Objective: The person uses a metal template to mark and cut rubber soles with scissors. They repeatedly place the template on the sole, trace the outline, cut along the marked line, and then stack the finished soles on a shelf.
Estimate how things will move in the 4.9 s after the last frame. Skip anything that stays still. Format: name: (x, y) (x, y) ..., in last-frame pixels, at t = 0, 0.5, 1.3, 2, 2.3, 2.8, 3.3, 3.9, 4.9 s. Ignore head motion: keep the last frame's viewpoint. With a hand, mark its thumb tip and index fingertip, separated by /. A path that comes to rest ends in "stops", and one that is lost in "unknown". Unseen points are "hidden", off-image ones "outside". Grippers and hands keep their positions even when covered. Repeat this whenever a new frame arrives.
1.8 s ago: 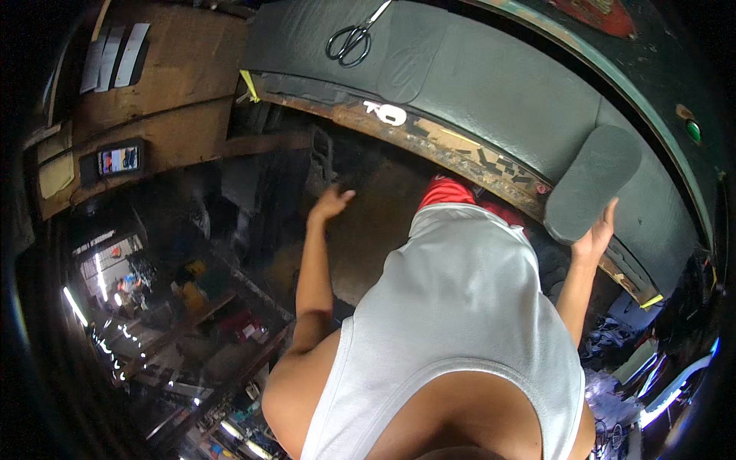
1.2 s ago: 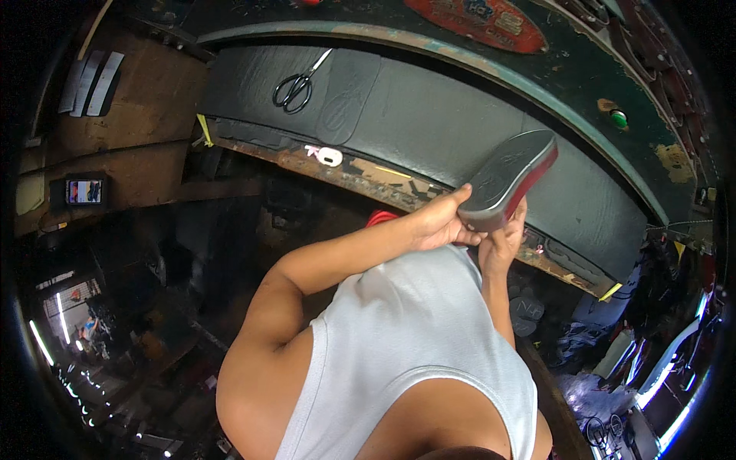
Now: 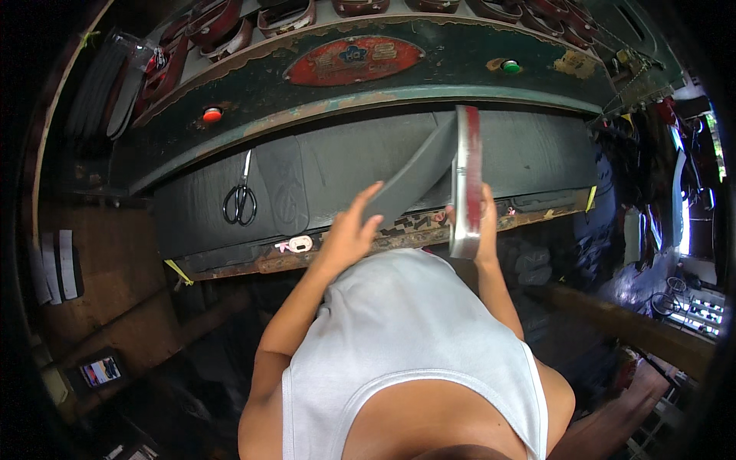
red metal sole template: (466, 182) (510, 164) (507, 161) stops
dark gray rubber sole: (282, 184) (284, 178) (378, 195) (319, 179) (396, 142) (378, 178) (370, 194) (374, 191) (375, 186)
dark gray rubber sole: (414, 175) (384, 192) (390, 195) (324, 183) (398, 147) (380, 183) hidden hidden hidden
thin yellow marking pen: hidden hidden hidden hidden hidden hidden (351, 232) (361, 231) (329, 228)
left hand: (385, 223)/(377, 186) (308, 211)/(278, 186) (350, 248)/(346, 209) (320, 231)/(307, 199) (378, 171)/(379, 139) (349, 235)/(349, 194) (328, 237)/(321, 215) (358, 250)/(353, 232) (332, 227)/(328, 229)
right hand: (453, 197)/(461, 187) (499, 175)/(502, 162) (490, 184)/(495, 160) (494, 185)/(498, 160) (491, 184)/(493, 162) (484, 176)/(491, 150) (381, 220)/(354, 179) (377, 216)/(365, 171) (353, 226)/(355, 217)

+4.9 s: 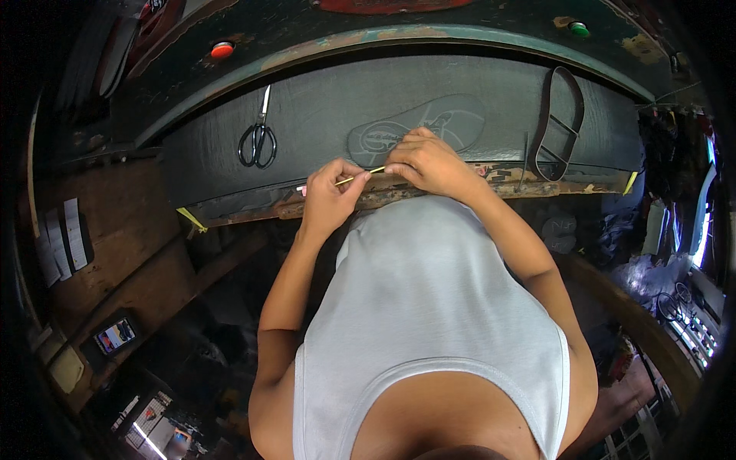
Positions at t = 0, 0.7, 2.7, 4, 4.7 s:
thin yellow marking pen: (360, 175) (350, 143) (356, 140) (364, 141) (333, 132)
left hand: (364, 174)/(359, 175) (364, 144)/(359, 145) (368, 141)/(362, 144) (378, 141)/(372, 142) (354, 131)/(345, 129)
right hand: (389, 174)/(391, 163) (397, 140)/(402, 127) (397, 140)/(404, 129) (397, 140)/(402, 129) (412, 135)/(405, 103)

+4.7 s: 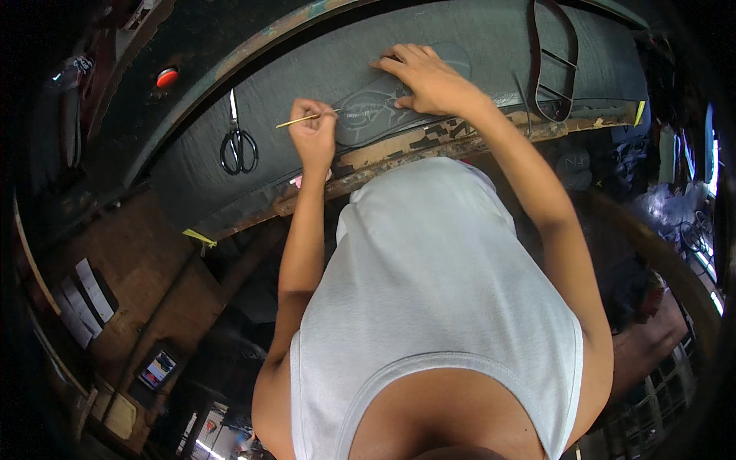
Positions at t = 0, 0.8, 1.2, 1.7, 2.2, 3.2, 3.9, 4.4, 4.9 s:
dark gray rubber sole: (403, 94) (405, 131) (408, 130) hidden hidden hidden hidden hidden hidden
thin yellow marking pen: (307, 118) (286, 143) (317, 147) (318, 140) (327, 132) (328, 129) (328, 126) (330, 120) (332, 115)
left hand: (330, 110)/(321, 111) (308, 129)/(298, 133) (339, 138)/(331, 140) (338, 131)/(331, 134) (341, 127)/(336, 129) (344, 122)/(339, 127) (345, 120)/(340, 123) (347, 114)/(343, 117) (349, 114)/(344, 114)
right hand: (394, 99)/(377, 68) (419, 154)/(407, 121) (409, 152)/(394, 119) (406, 133)/(384, 102) stops

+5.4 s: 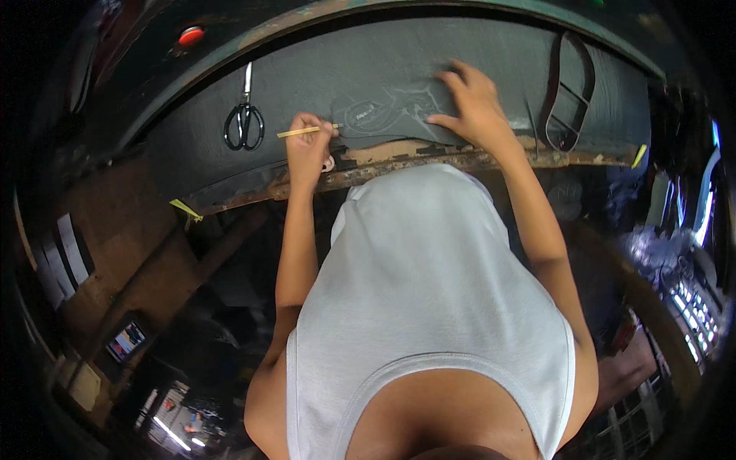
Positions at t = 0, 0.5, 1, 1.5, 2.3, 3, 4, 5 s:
dark gray rubber sole: (403, 110) (422, 113) (418, 111) (426, 87) (524, 124) (523, 111) (485, 126) (417, 101)
bunch of gray rubber soles: hidden (71, 77) (71, 77) (71, 77) (90, 49) (384, 83) (431, 85) (415, 89)
thin yellow marking pen: (307, 130) (368, 157) hidden hidden (374, 155) stops
left hand: (334, 128)/(326, 127) (370, 145)/(373, 149) (370, 143)/(356, 123) (400, 138)/(393, 121) (109, 53)/(84, 72) (377, 150)/(356, 117) (407, 163)/(386, 105) (357, 123)/(339, 94)
right hand: (434, 120)/(444, 78) (476, 118)/(492, 90) (483, 105)/(491, 77) (508, 85)/(492, 64) (529, 151)/(505, 99) (530, 128)/(503, 86) (498, 151)/(461, 108) (462, 101)/(473, 52)

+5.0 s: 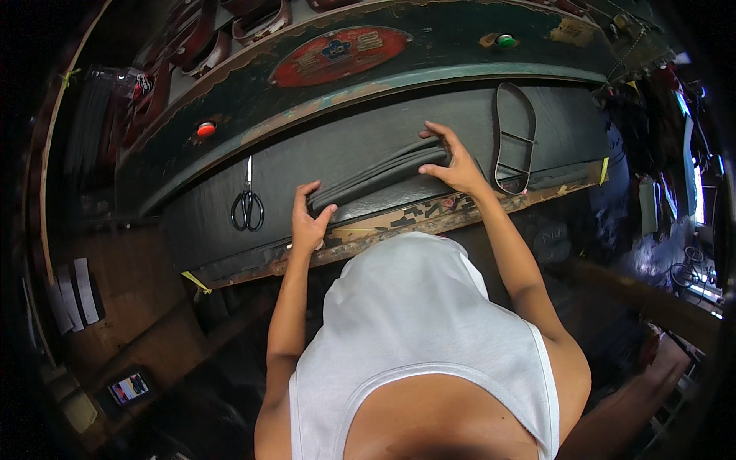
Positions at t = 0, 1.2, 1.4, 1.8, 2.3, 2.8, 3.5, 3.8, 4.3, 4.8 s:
dark gray rubber sole: (383, 181) (438, 173) (426, 182) (423, 179) (406, 171) (400, 173) (410, 158) (404, 152) (366, 134) (156, 3)
bunch of gray rubber soles: (378, 170) (438, 178) (425, 187) (423, 184) (406, 176) (401, 178) (405, 161) (392, 151) (372, 151) (167, 17)
left hand: (338, 206)/(321, 182) outside outside outside unknown
right hand: (418, 173)/(421, 129) (446, 183)/(445, 168) (436, 190)/(436, 178) (431, 186)/(430, 176) (414, 179)/(417, 167) (408, 179)/(414, 164) (415, 173)/(418, 154) (428, 177)/(450, 126) (455, 177)/(477, 124) (498, 193)/(509, 164)

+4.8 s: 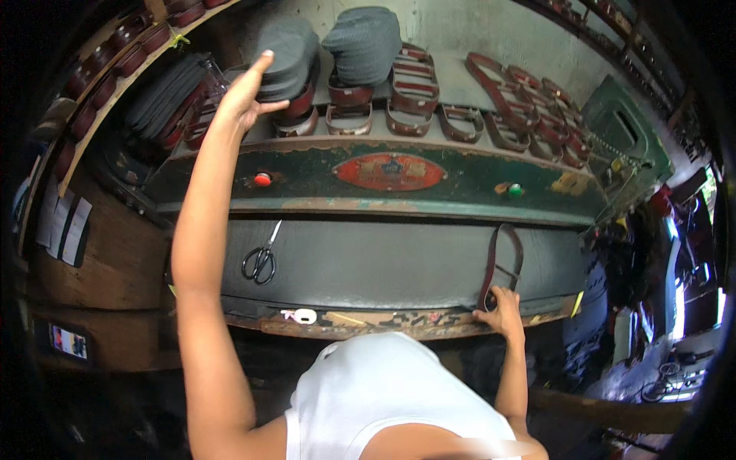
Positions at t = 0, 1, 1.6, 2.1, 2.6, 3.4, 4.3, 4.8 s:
red metal sole template: (503, 267) (464, 95) hidden hidden hidden hidden hidden hidden
left hand: (274, 50)/(272, 62) (244, 261)/(236, 239) (311, 301)/(312, 302) (320, 303)/(316, 303) (332, 307)/(329, 309) (341, 305)/(338, 305) (231, 400)/(233, 402) (212, 411)/(219, 428)
right hand: (478, 315)/(493, 293) (472, 144)/(469, 103) (475, 137)/(477, 127) (472, 138)/(476, 134) (480, 137)/(485, 135) (495, 133)/(501, 133) (425, 268)/(431, 258) (389, 366)/(394, 360)

